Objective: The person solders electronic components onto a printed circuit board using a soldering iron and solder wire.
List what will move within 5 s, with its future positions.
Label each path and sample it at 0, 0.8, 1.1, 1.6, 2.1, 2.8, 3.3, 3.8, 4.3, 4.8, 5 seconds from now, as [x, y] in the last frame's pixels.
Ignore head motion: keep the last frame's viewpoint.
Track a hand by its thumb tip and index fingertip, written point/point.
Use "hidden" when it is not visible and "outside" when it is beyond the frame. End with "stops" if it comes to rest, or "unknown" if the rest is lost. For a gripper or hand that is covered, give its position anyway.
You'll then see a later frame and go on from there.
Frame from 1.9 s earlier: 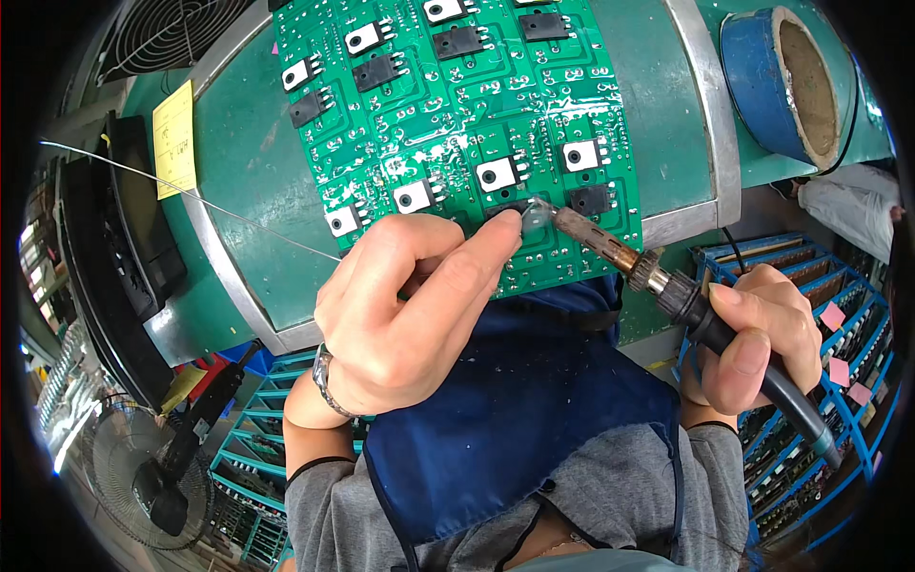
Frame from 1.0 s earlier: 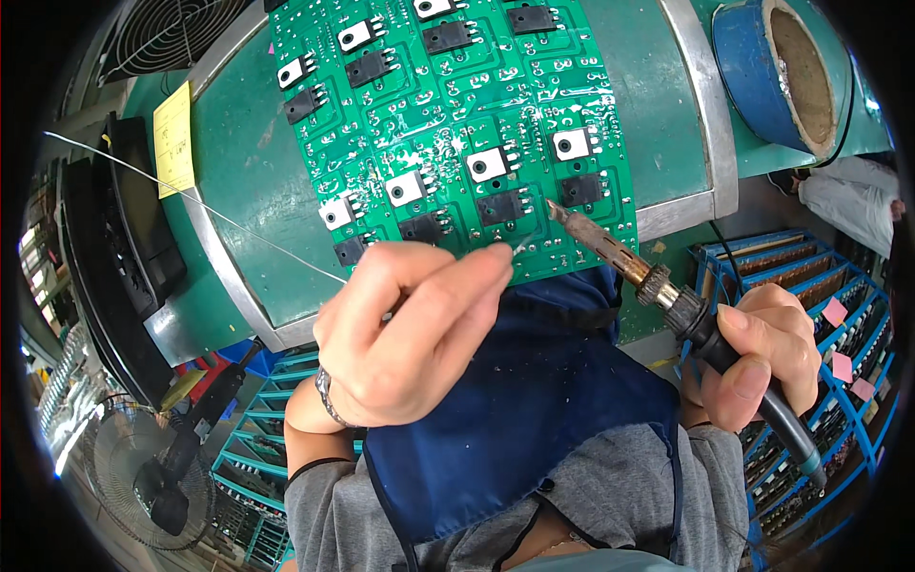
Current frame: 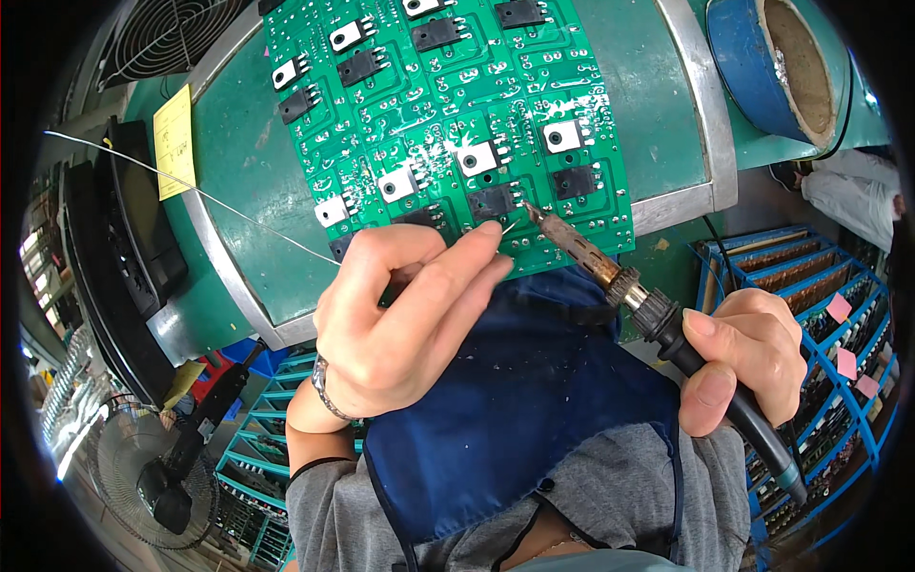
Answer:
black-handled soldering iron: [658, 316] [728, 320] [708, 318] [695, 315] [710, 315] [702, 286] [723, 294] [714, 270] [696, 278] [718, 266] [708, 251]
thin silver solder wire: [265, 227] [250, 217] [276, 215] [278, 208] [278, 212] [280, 188] [275, 249] [275, 175] [272, 171] [272, 160] [273, 162]
left hand: [484, 281]/[484, 235] [448, 297]/[464, 265] [491, 267]/[527, 234] [507, 253]/[544, 225] [499, 246]/[529, 214] [490, 249]/[537, 200] [513, 330]/[557, 309] [503, 206]/[530, 179] [486, 192]/[523, 159] [500, 183]/[527, 152] [501, 183]/[528, 152]
right hand: [690, 374]/[698, 319] [768, 389]/[767, 322] [754, 373]/[748, 321] [727, 372]/[729, 319] [748, 374]/[746, 318] [747, 334]/[745, 285] [770, 344]/[758, 288] [762, 315]/[756, 265] [732, 335]/[737, 278] [770, 316]/[756, 263] [769, 306]/[745, 247]

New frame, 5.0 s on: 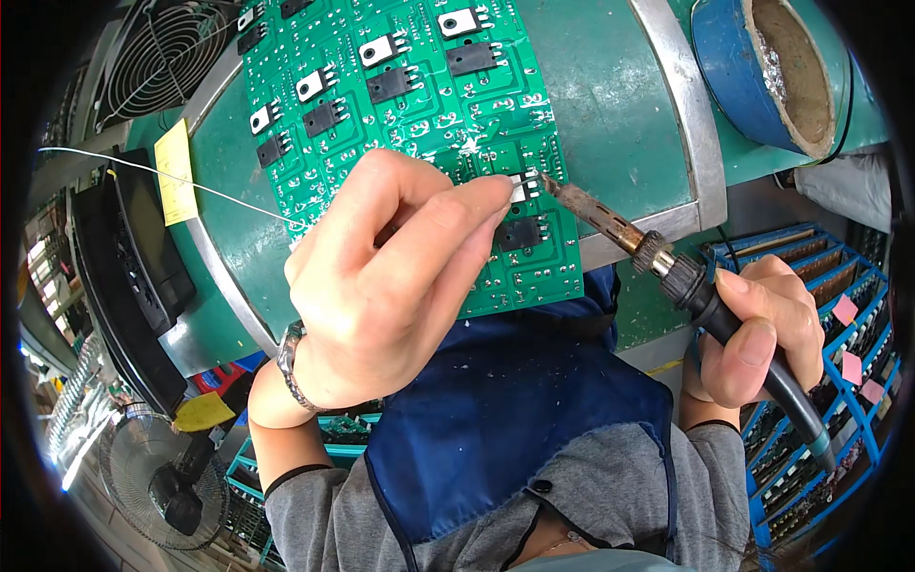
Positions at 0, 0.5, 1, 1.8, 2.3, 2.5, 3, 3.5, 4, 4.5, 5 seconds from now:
black-handled soldering iron: [685, 280] [687, 275] [742, 291] [856, 251] [793, 246] [755, 227] [704, 196] [685, 196] [678, 197] [694, 170] [689, 149]
thin silver solder wire: [257, 209] [258, 202] [155, 181] [137, 209] [146, 172] [184, 123] [224, 116] [229, 118] [214, 107] [221, 101] [231, 101]
left hand: [475, 215]/[496, 186] [482, 214]/[508, 179] [356, 177]/[359, 141] [303, 131]/[294, 105] [390, 152]/[389, 108] [448, 126]/[453, 88] [466, 125]/[480, 90] [463, 126]/[483, 92] [450, 105]/[465, 63] [455, 95]/[475, 53] [467, 98]/[486, 59]
right hand: [746, 340]/[727, 275] [748, 329]/[729, 269] [805, 356]/[790, 290] [878, 278]/[879, 244] [822, 277]/[835, 231] [803, 249]/[797, 209] [747, 219]/[743, 180] [726, 235]/[734, 185] [713, 243]/[726, 188] [746, 202]/[741, 160] [745, 172]/[736, 134]

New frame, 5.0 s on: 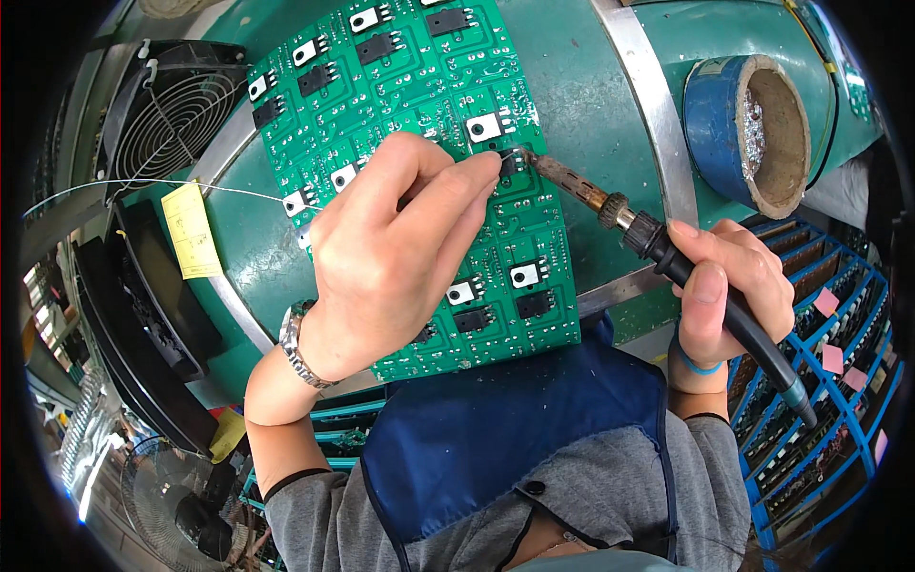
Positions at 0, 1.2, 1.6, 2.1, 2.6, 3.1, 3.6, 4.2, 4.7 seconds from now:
black-handled soldering iron: [648, 237] [658, 270] [793, 259] [702, 302] [574, 269] [560, 279] [582, 268] [566, 245] [568, 247]
thin silver solder wire: [267, 197] [269, 208] [224, 239] [232, 241] [242, 235] [247, 231] [236, 235] [241, 222] [210, 266]
left hand: [472, 188]/[491, 161] [479, 214]/[502, 185] [426, 232]/[438, 201] [405, 236]/[410, 215] [406, 228]/[413, 204] [407, 221]/[415, 195] [390, 211]/[397, 187] [404, 209]/[414, 180] [356, 239]/[360, 211]
right hand: [690, 254]/[687, 224] [705, 288]/[702, 260] [830, 303]/[826, 269] [750, 345]/[749, 299] [612, 291]/[613, 257] [602, 323]/[601, 270] [619, 298]/[620, 259] [606, 266]/[604, 230] [611, 267]/[610, 230]

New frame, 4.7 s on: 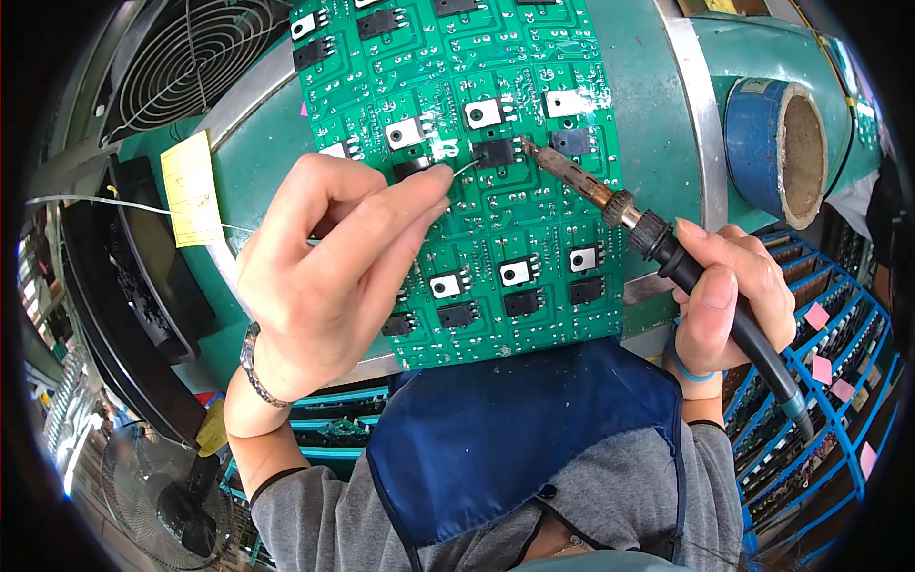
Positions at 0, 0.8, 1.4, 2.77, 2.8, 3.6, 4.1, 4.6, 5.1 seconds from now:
black-handled soldering iron: [653, 237] [595, 267] [595, 275] [601, 244] [603, 246] [529, 276] [519, 280] [538, 258] [520, 254]
thin silver solder wire: [222, 225] [229, 232] [234, 225] [217, 256] [223, 264] [204, 267] [197, 261] [200, 257] [207, 253]
left hand: [410, 209]/[429, 174] [405, 227]/[413, 199] [405, 220]/[423, 187] [394, 255]/[412, 230] [408, 282]/[428, 260] [355, 234]/[350, 218] [351, 230]/[346, 206] [348, 225]/[338, 201] [356, 221]/[353, 190]
right hand: [698, 260]/[694, 225] [636, 289]/[635, 253] [635, 300]/[639, 260] [645, 271]/[642, 226] [652, 274]/[648, 228] [574, 299]/[567, 259] [564, 309]/[562, 264] [595, 298]/[590, 236] [560, 281]/[556, 236]

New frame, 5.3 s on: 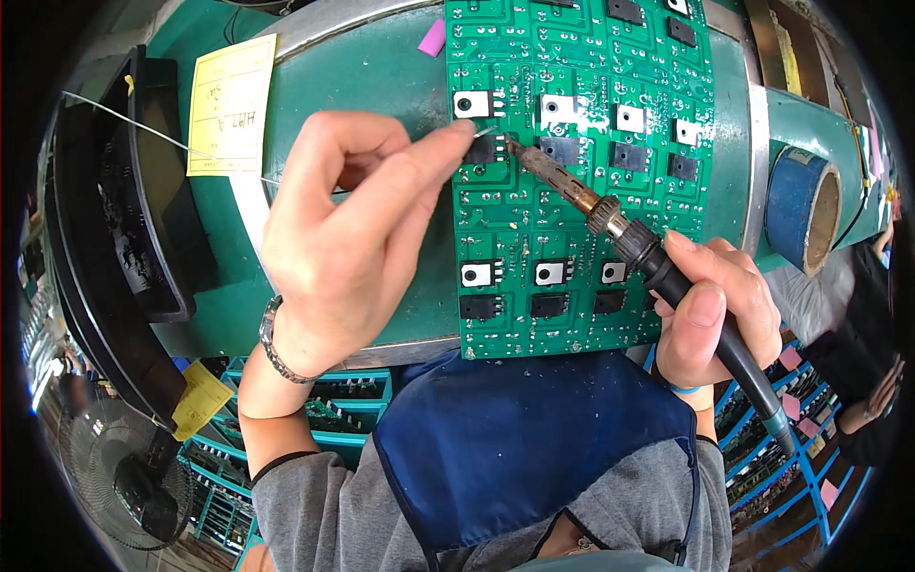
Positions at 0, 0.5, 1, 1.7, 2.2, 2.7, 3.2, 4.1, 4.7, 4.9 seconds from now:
black-handled soldering iron: [639, 245] [721, 274] [758, 229] [817, 289] [848, 345] [722, 321] [659, 317] [625, 304] [610, 315] [608, 315]
thin silver solder wire: [240, 169] [170, 161] [349, 287] [322, 369] [343, 424] [258, 293] [285, 176] [295, 199] [312, 213] [292, 190]
green printed circuit board: [598, 150] [598, 150] [598, 150] [625, 227] [647, 305] [592, 223] [582, 230] stops
left hand: [436, 168]/[456, 134] [415, 167]/[425, 142] [516, 413]/[528, 406] [456, 455]/[452, 433] [441, 502]/[432, 466] [456, 388]/[460, 381] [433, 220]/[434, 202] [437, 228]/[443, 221] [455, 238]/[471, 224] [436, 229]/[454, 208]
right hand: [675, 276]/[676, 238] [783, 323]/[751, 260] [795, 283]/[778, 219] [835, 361]/[829, 269] [851, 402]/[860, 351] [763, 369]/[749, 296] [689, 367]/[698, 312] [672, 345]/[662, 291] [630, 350]/[646, 315] [628, 348]/[644, 313]

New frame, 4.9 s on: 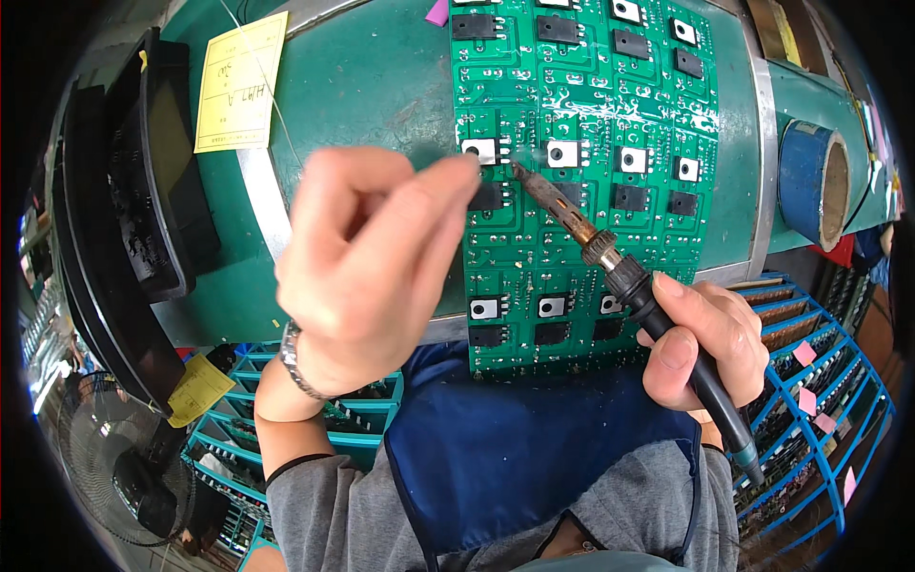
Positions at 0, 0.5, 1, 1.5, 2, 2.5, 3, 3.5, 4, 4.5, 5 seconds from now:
black-handled soldering iron: [629, 282] [665, 279] [649, 253] [648, 251] [706, 281] [707, 308] [696, 275] [686, 284] [712, 274] [700, 256] [700, 258]
thin silver solder wire: [293, 150] [294, 130] [295, 146] [301, 139] [313, 111] [384, 126] [389, 131] [384, 99] [389, 101] stops
left hand: [442, 195]/[460, 166] [442, 174]/[450, 152] [455, 180]/[468, 158] [455, 171]/[472, 145] [449, 183]/[465, 146] [528, 221]/[558, 201] [524, 201]/[554, 180] [516, 181]/[547, 153] [527, 174]/[552, 153] stops
right hand: [652, 320]/[668, 274] [707, 324]/[705, 277] [693, 287]/[685, 247] [684, 284]/[683, 245] [749, 337]/[745, 269] [756, 342]/[739, 297] [731, 306]/[725, 272] [712, 322]/[720, 283] [769, 322]/[741, 263] [760, 298]/[729, 245] [758, 301]/[729, 245]

